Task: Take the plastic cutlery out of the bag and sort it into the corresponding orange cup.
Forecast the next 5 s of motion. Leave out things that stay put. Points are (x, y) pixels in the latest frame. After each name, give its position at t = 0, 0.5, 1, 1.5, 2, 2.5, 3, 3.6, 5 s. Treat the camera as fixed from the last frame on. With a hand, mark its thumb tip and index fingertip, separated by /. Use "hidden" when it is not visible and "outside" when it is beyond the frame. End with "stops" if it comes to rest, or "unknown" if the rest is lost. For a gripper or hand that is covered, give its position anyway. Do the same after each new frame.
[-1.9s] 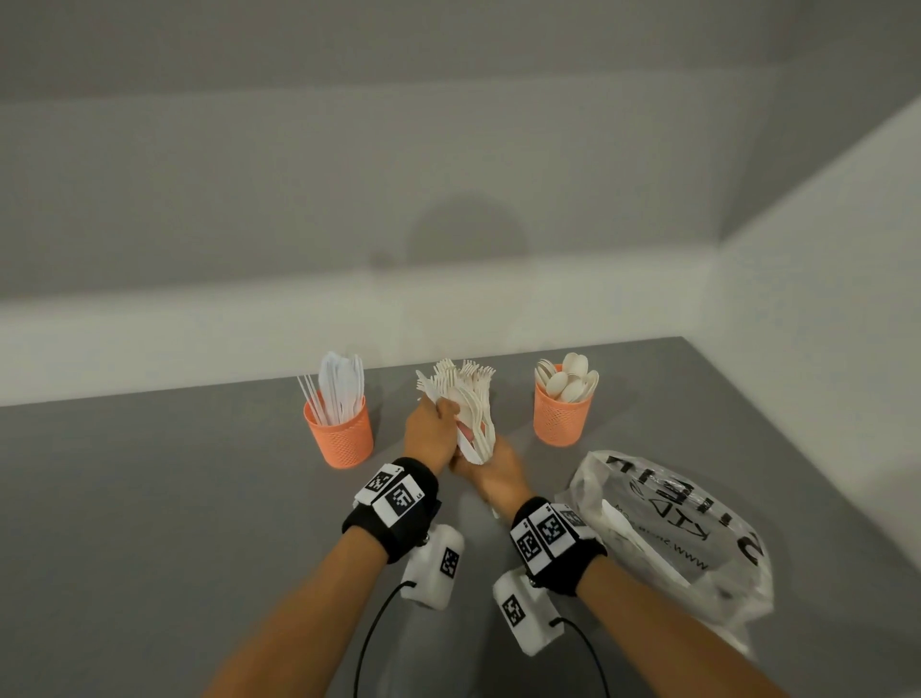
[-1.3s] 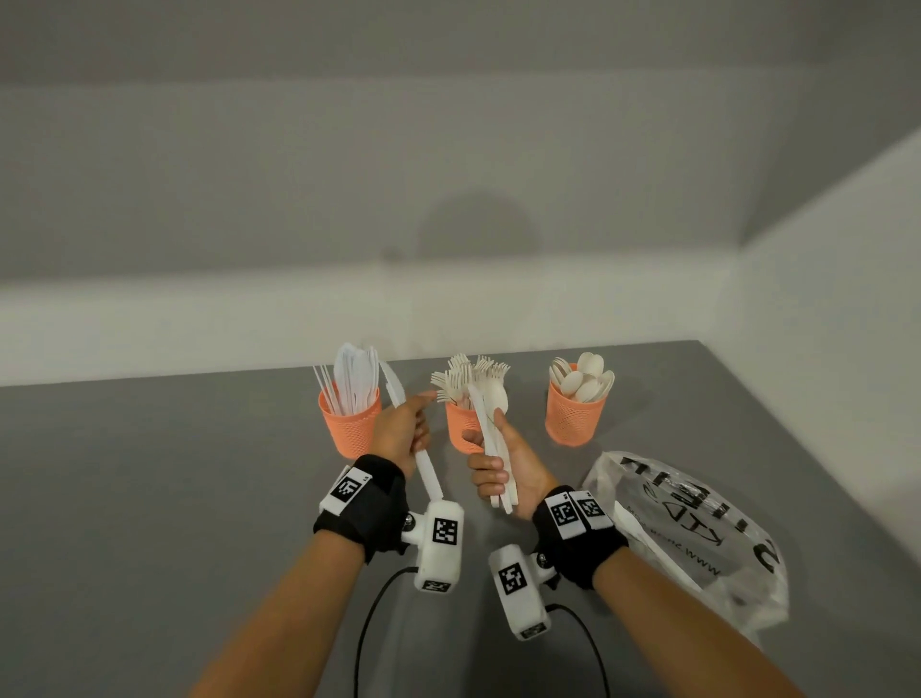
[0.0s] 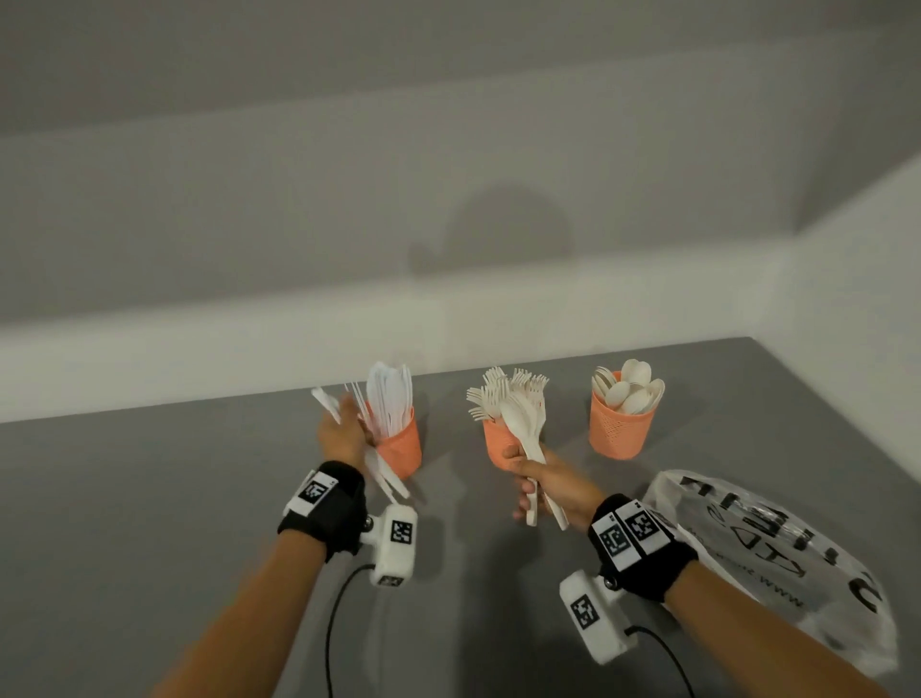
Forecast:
small bunch of white plastic cutlery: (535, 458) (535, 430) (521, 436) (531, 438) (539, 442) (535, 441) (527, 421) (547, 442) (668, 326)
pair of white plastic knives: (360, 443) (371, 383) (382, 399) hidden hidden hidden hidden hidden hidden
few white plastic forks: hidden hidden hidden hidden hidden (482, 437) (482, 414) (515, 446) (498, 354)
left hand: (348, 391)/(363, 408) (377, 346)/(378, 374) (387, 392)/(384, 387) (463, 390)/(472, 388) (514, 405)/(528, 419) (519, 413)/(519, 415) (519, 390)/(516, 394) (542, 401)/(549, 426) (497, 327)/(506, 321)
right hand: (510, 462)/(504, 457) (513, 437)/(503, 439) (496, 440)/(489, 435) (512, 427)/(483, 425) (515, 430)/(502, 451) (513, 435)/(506, 452) (518, 425)/(510, 425) (545, 411)/(534, 431) (681, 321)/(672, 304)

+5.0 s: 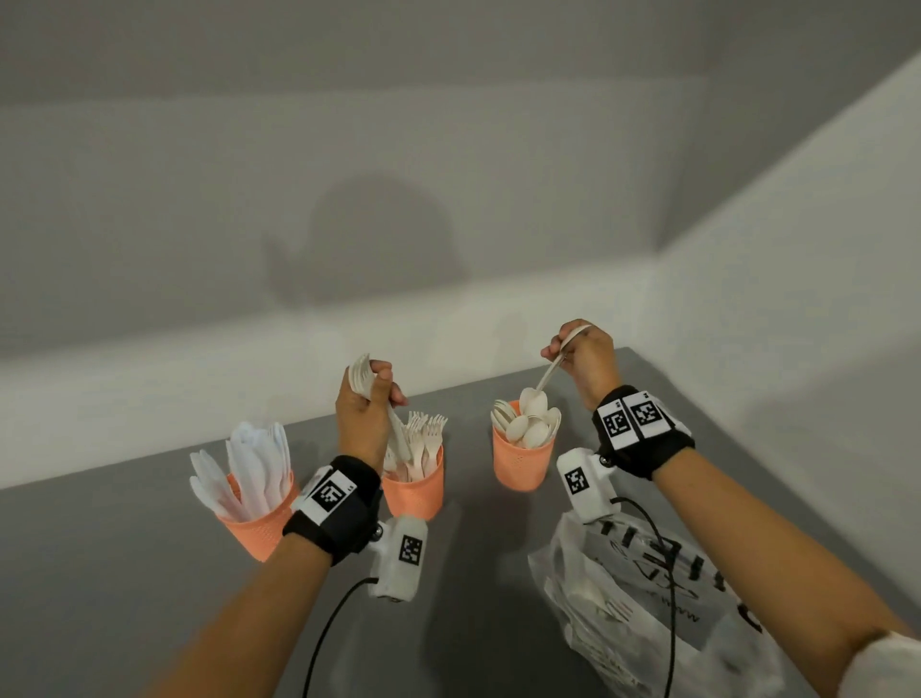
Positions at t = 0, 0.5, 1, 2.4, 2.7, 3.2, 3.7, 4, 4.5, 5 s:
clear plastic bag with black lettering: (648, 612) (648, 612) (648, 612) (670, 656) (655, 629) (655, 627) (642, 621) (666, 629) (664, 574) (654, 588)
small bunch of white plastic cutlery: (558, 360) (550, 389) (549, 397) hidden hidden hidden hidden hidden hidden hidden
few white plastic forks: (384, 407) (404, 439) (412, 447) hidden hidden hidden hidden hidden hidden hidden
large bunch of white plastic cutlery: hidden hidden hidden hidden (607, 593) (602, 601) (615, 592) (631, 592) (724, 513) (712, 470)
left hand: (381, 375)/(390, 369) (408, 415)/(412, 413) (406, 435)/(399, 416) (588, 523)/(582, 522) (580, 588)/(584, 549) (577, 591)/(591, 547) (554, 588)/(561, 548) (570, 587)/(584, 558) (575, 567)/(575, 511) (558, 511)/(584, 524)
right hand: (569, 352)/(560, 339) (556, 389)/(543, 384) (554, 388)/(537, 370) (626, 587)/(619, 583) (639, 628)/(631, 593) (617, 633)/(619, 608) (612, 626)/(608, 574) (635, 633)/(618, 588) (680, 518)/(689, 518) (664, 458)/(670, 467)

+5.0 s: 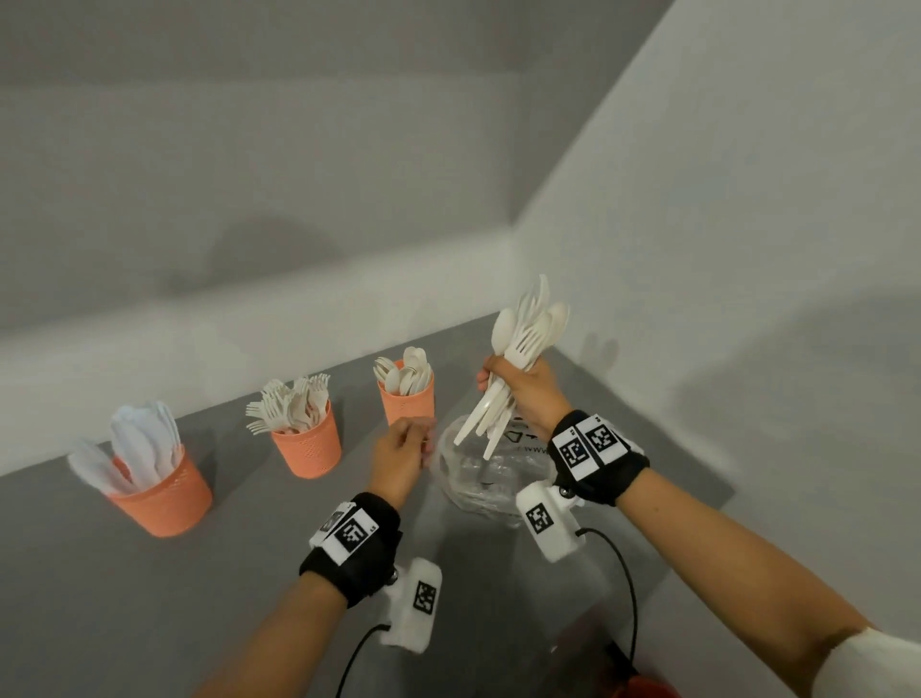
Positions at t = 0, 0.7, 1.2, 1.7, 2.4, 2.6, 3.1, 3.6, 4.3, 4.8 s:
clear plastic bag with black lettering: (492, 468) (517, 455) stops
large bunch of white plastic cutlery: (514, 366) (310, 429) (305, 431) (305, 413) (320, 413) (313, 414) (325, 427) (325, 429) (310, 442) (313, 442)
few white plastic knives: hidden hidden hidden hidden hidden hidden (281, 431) (261, 409) (193, 432) (209, 432)
left hand: (415, 425)/(436, 430) (307, 465)/(330, 459) (339, 461)/(330, 467) (318, 436)/(324, 445) (252, 396)/(264, 393) (239, 381)/(264, 382) (225, 388)/(253, 396) (242, 377)/(246, 392) (231, 393)/(244, 398) (235, 385)/(251, 404)
right hand: (483, 364)/(483, 368) (279, 432)/(286, 435) (267, 433)/(265, 428) (263, 438)/(269, 433) (288, 445)/(283, 436) (282, 443)/(273, 439) (292, 433)/(288, 449) (295, 424)/(277, 441) (278, 443)/(269, 465) (279, 445)/(252, 463)

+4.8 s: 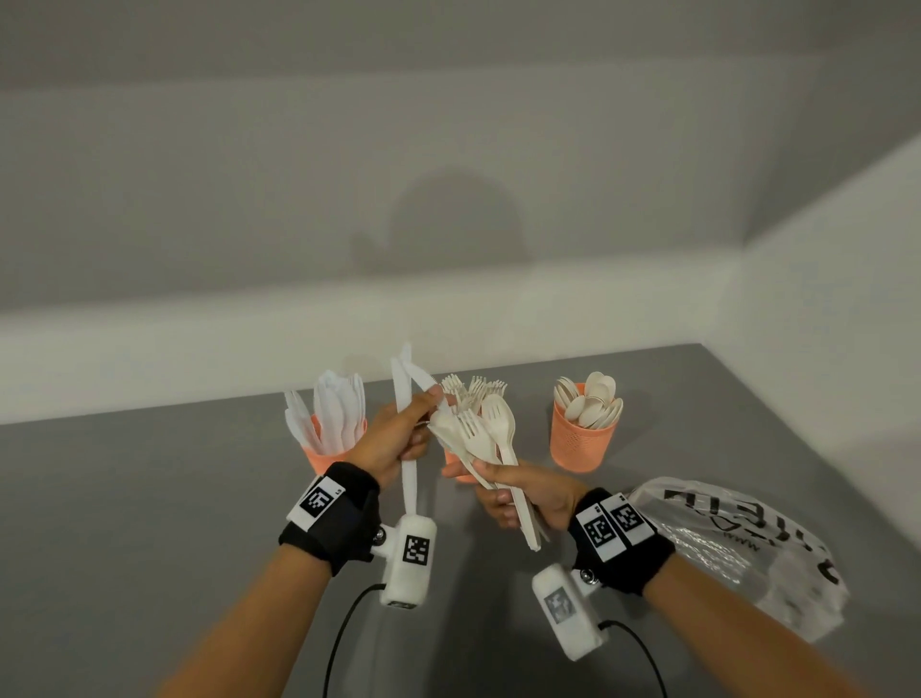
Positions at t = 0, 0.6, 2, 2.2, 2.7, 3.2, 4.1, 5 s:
large bunch of white plastic cutlery: (502, 468) (491, 465) (493, 458) (497, 460) (508, 453) (509, 456) (502, 440) (515, 488)
few white plastic knives: (407, 427) (243, 372) hidden hidden hidden hidden hidden hidden
bunch of white plastic forks: hidden hidden hidden hidden (431, 413) (467, 434) (462, 444) (445, 450)
left hand: (438, 386)/(447, 408) (244, 322)/(255, 367) (475, 425)/(464, 434) (473, 429)/(468, 445) (453, 393)/(452, 406) (486, 418)/(485, 429) (473, 420)/(491, 432) (475, 428)/(479, 446)
right hand: (469, 460)/(441, 472) (462, 458)/(466, 478) (460, 442)/(447, 430) (463, 447)/(471, 427) (477, 438)/(477, 451) (482, 441)/(475, 446) (482, 439)/(483, 413) (489, 476)/(487, 490)

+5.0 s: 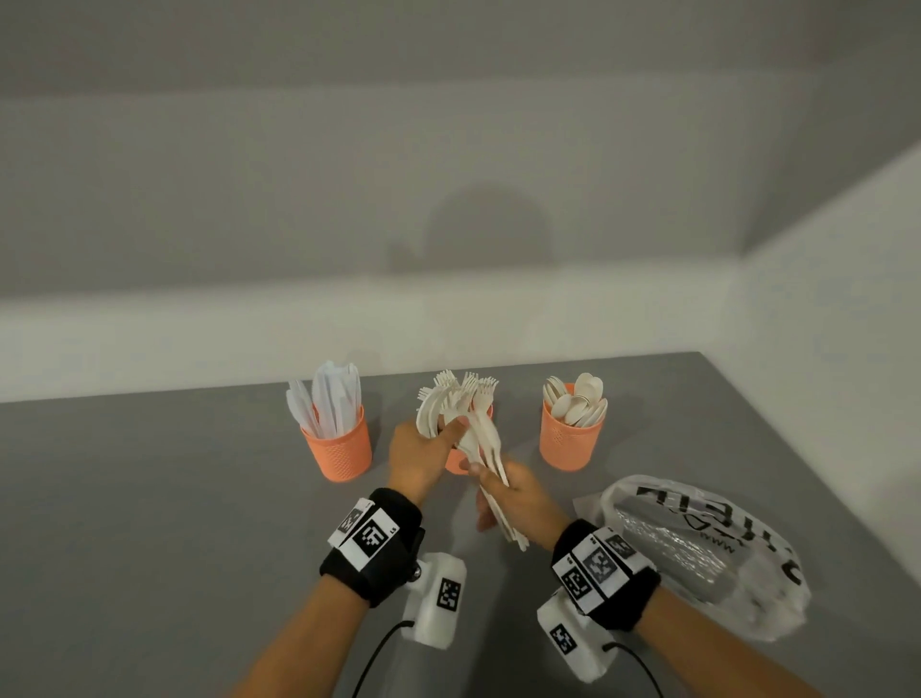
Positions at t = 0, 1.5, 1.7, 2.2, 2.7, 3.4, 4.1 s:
large bunch of white plastic cutlery: (494, 475) (614, 337) (600, 349) (593, 361) (582, 380) hidden hidden
bunch of white plastic forks: (429, 436) (439, 362) (452, 369) (457, 388) (460, 400) hidden hidden
left hand: (459, 417)/(461, 433) (432, 318)/(456, 362) (441, 329)/(468, 371) (455, 359)/(466, 388) (462, 387)/(453, 369) (503, 390)/(458, 371) (474, 372)/(454, 327)
right hand: (470, 463)/(467, 476) (605, 289)/(612, 313) (592, 305)/(599, 330) (579, 319)/(586, 347) (577, 365)/(571, 349) (548, 390)/(562, 365) (577, 396)/(601, 340)

